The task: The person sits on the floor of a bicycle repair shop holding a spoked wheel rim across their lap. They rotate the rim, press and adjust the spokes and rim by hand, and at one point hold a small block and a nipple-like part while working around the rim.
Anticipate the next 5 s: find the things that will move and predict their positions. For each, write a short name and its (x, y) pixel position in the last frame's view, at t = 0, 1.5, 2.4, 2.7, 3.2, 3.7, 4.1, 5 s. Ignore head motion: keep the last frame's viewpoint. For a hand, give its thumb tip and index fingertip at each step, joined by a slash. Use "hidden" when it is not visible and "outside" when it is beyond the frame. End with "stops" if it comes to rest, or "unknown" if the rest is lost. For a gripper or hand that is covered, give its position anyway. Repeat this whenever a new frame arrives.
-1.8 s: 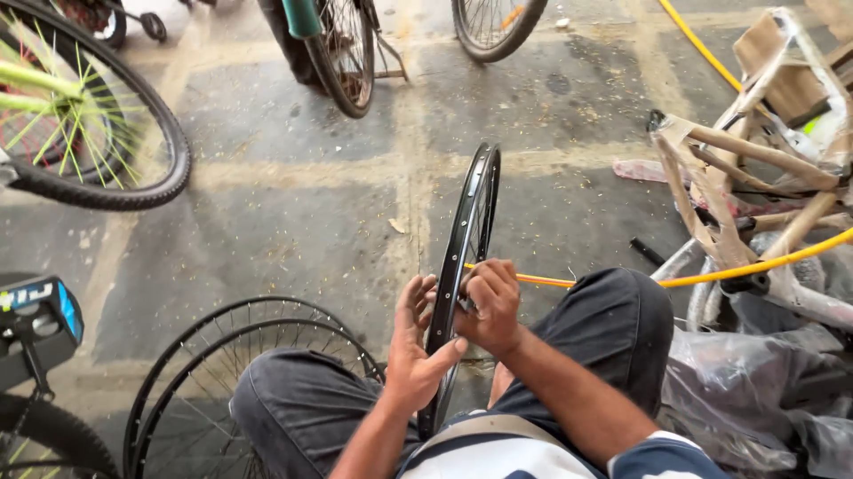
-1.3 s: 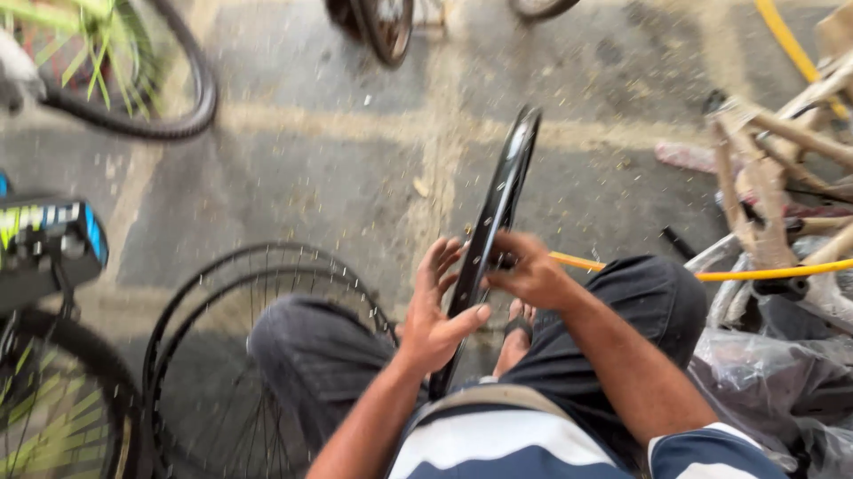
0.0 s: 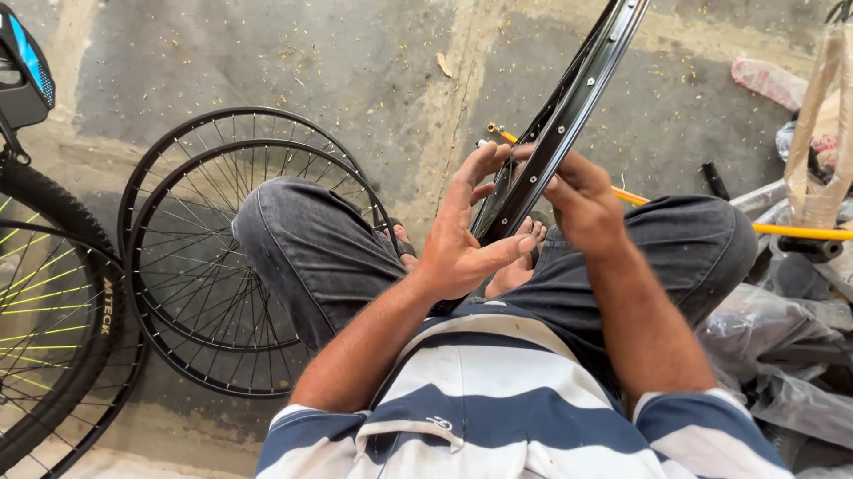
black spoked bicycle wheel: (544, 153) (541, 159) (555, 153) (561, 155) (553, 155) (542, 153) (544, 142) (528, 161)
small metal spoke wrench: hidden hidden hidden (566, 197) (558, 199) (573, 155) hidden hidden
left hand: (526, 241)/(485, 145) (511, 232)/(481, 141) (530, 249)/(491, 154) (533, 258)/(497, 161) (537, 243)/(504, 147) (522, 228)/(525, 129) (505, 246)/(511, 156) (489, 161)/(499, 150)
right hand: (542, 179)/(526, 161) (522, 178)/(510, 153) (543, 200)/(522, 163) (530, 201)/(536, 172) (533, 194)/(552, 186) (576, 176)/(577, 159) (551, 162)/(539, 139) (537, 187)/(552, 138)

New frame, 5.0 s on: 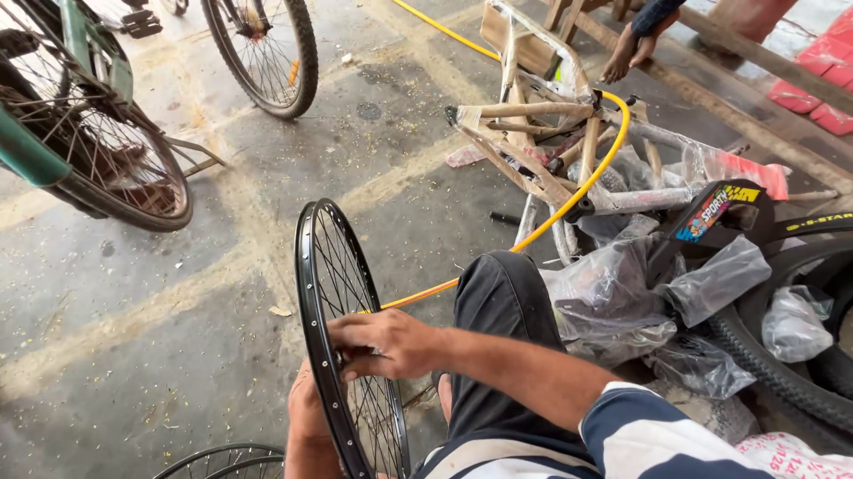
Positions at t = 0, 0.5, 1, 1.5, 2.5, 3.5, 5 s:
black spoked bicycle wheel: (349, 353) (349, 364) (344, 348) (345, 345) (335, 346) (255, 407) hidden
small metal spoke wrench: hidden hidden (375, 352) (372, 352) hidden (194, 416) hidden
left hand: (336, 368)/(338, 352) (328, 367)/(342, 348) (338, 356)/(363, 337) (343, 360)/(361, 334) (335, 349)/(350, 328) (180, 434)/(185, 410) unknown
right hand: (350, 378)/(331, 342) (347, 381)/(334, 356) (352, 374)/(336, 348) (339, 364)/(360, 348) (323, 363)/(328, 338) unknown

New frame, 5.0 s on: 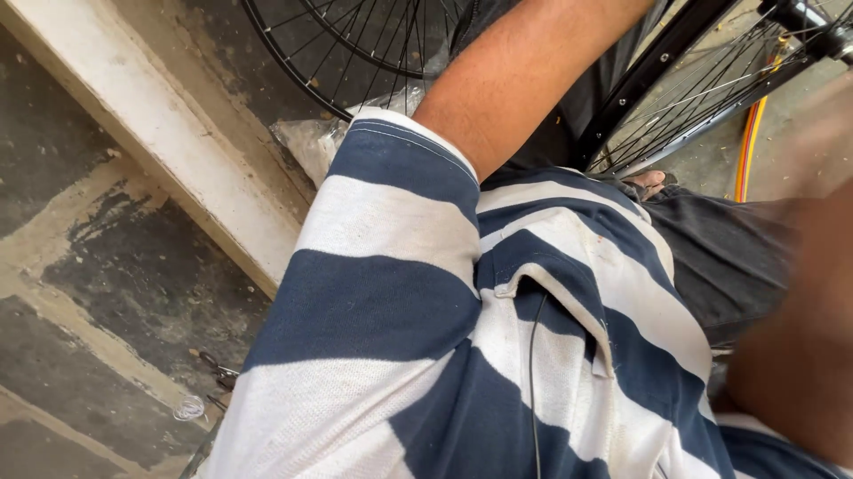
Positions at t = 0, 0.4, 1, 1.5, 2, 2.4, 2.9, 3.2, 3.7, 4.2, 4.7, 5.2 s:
black spoked bicycle wheel: hidden hidden (809, 24) outside (844, 5) outside outside outside outside outside outside outside
handful of coins: hidden hidden hidden hidden (741, 149) (743, 116) (736, 118) (831, 72) outside outside outside (765, 111)
gold coin: hidden hidden hidden hidden hidden (738, 135) (779, 99) outside outside outside outside outside

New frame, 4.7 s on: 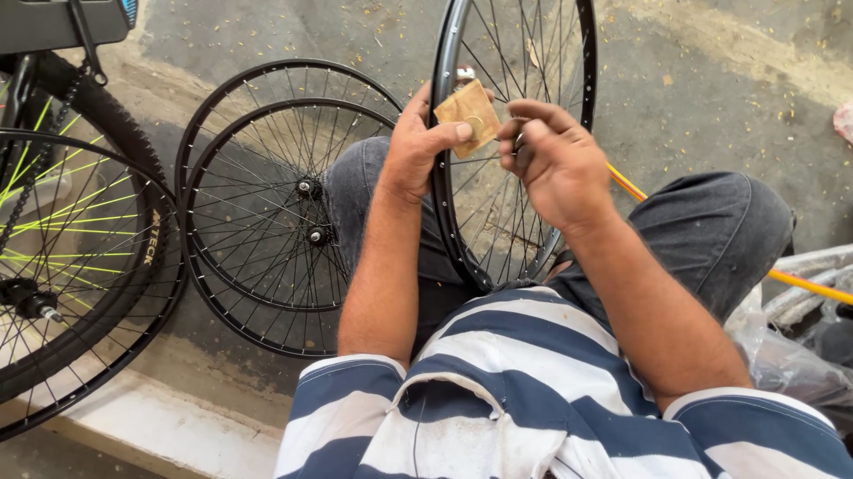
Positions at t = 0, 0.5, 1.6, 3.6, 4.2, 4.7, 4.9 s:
black spoked bicycle wheel: (517, 133) (529, 138) (532, 140) (514, 91) (535, 155) (584, 151) (604, 146)
small metal spoke wrench: (465, 75) (464, 77) (464, 78) (486, 59) (535, 61) (581, 64) (597, 52)
folded brown banknote: (468, 117) (467, 121) (466, 123) (493, 107) (516, 306) hidden hidden
handful of coins: (520, 144) (557, 197) (558, 201) hidden hidden hidden hidden
gold coin: (472, 128) (469, 131) (467, 134) (495, 119) hidden hidden hidden
left hand: (464, 129)/(467, 72) (464, 135)/(465, 75) (465, 139)/(464, 80) (487, 118)/(490, 64) (511, 110)/(520, 118) (585, 106)/(588, 68) (578, 64)/(595, 50)
right hand: (531, 126)/(515, 105) (555, 190)/(547, 161) (572, 199)/(565, 174) (571, 34)/outside (568, 284)/(552, 279) (544, 473)/(544, 458) (519, 456)/(523, 447)

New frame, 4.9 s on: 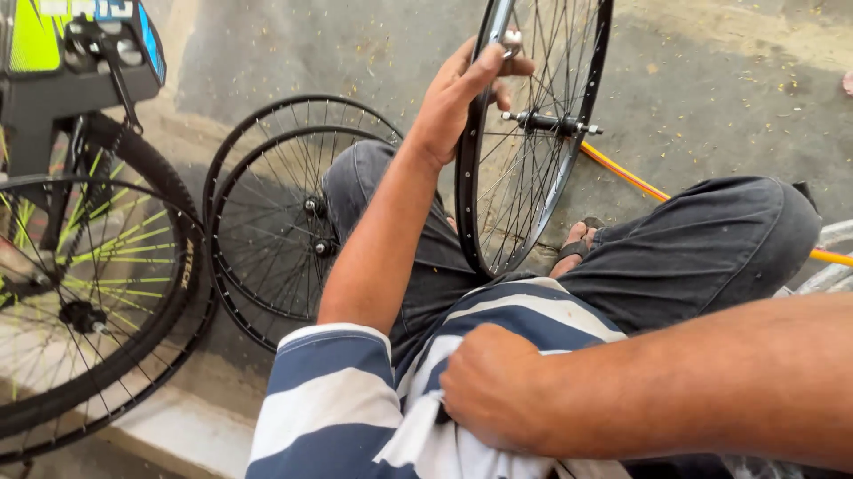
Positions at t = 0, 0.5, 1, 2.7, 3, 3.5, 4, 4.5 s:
black spoked bicycle wheel: (537, 122) (545, 131) (561, 128) (610, 128) (612, 95) (621, 95) (633, 96) (642, 89)
small metal spoke wrench: (512, 40) (533, 46) hidden hidden hidden hidden (633, 147) hidden
left hand: (492, 52)/(516, 40) (519, 65)/(536, 51) (519, 83)/(568, 66) (589, 189)/(572, 98) (572, 192)/(566, 75) (579, 201)/(568, 87) (604, 201)/(572, 86) (605, 199)/(581, 86)
right hand: (484, 419)/(489, 412) (478, 443)/(476, 430) (603, 136)/(623, 110) (623, 76)/(651, 82) (614, 115)/(615, 102) (601, 124)/(622, 89) (636, 114)/(627, 92) (645, 117)/(620, 85)

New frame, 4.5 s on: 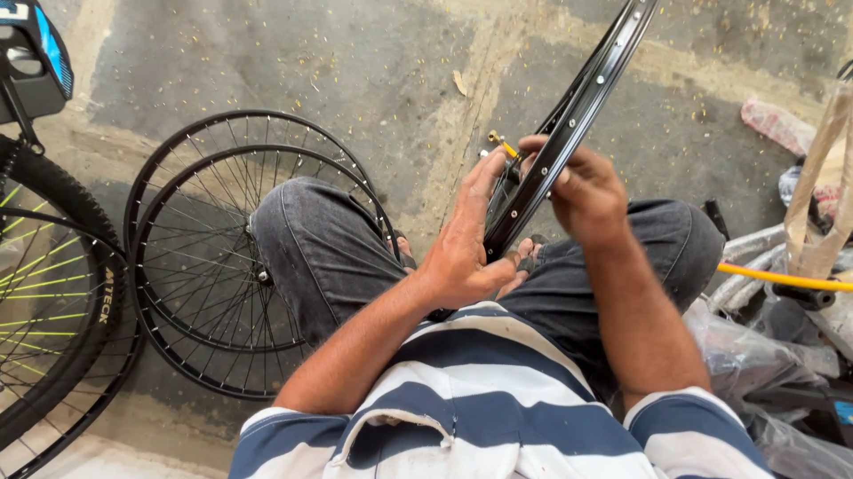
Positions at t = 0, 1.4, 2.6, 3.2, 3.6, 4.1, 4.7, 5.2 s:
black spoked bicycle wheel: (549, 153) (558, 170) (543, 178) (553, 189) (552, 194) (540, 170) (538, 168) (541, 163)
small metal spoke wrench: hidden hidden (559, 212) (562, 220) (564, 226) (539, 222) (513, 219) hidden
left hand: (522, 249)/(495, 152) (518, 267)/(524, 185) (492, 171)/(546, 199) (528, 193)/(559, 197) (524, 195)/(549, 190) (543, 174)/(550, 88) (511, 235)/(521, 138) (500, 252)/(511, 162)
right hand: (554, 175)/(533, 143) (563, 199)/(548, 176) (520, 203)/(543, 185) (545, 226)/(540, 175) (526, 219)/(536, 181) (539, 181)/(533, 174) (521, 226)/(524, 207) (546, 178)/(550, 156)

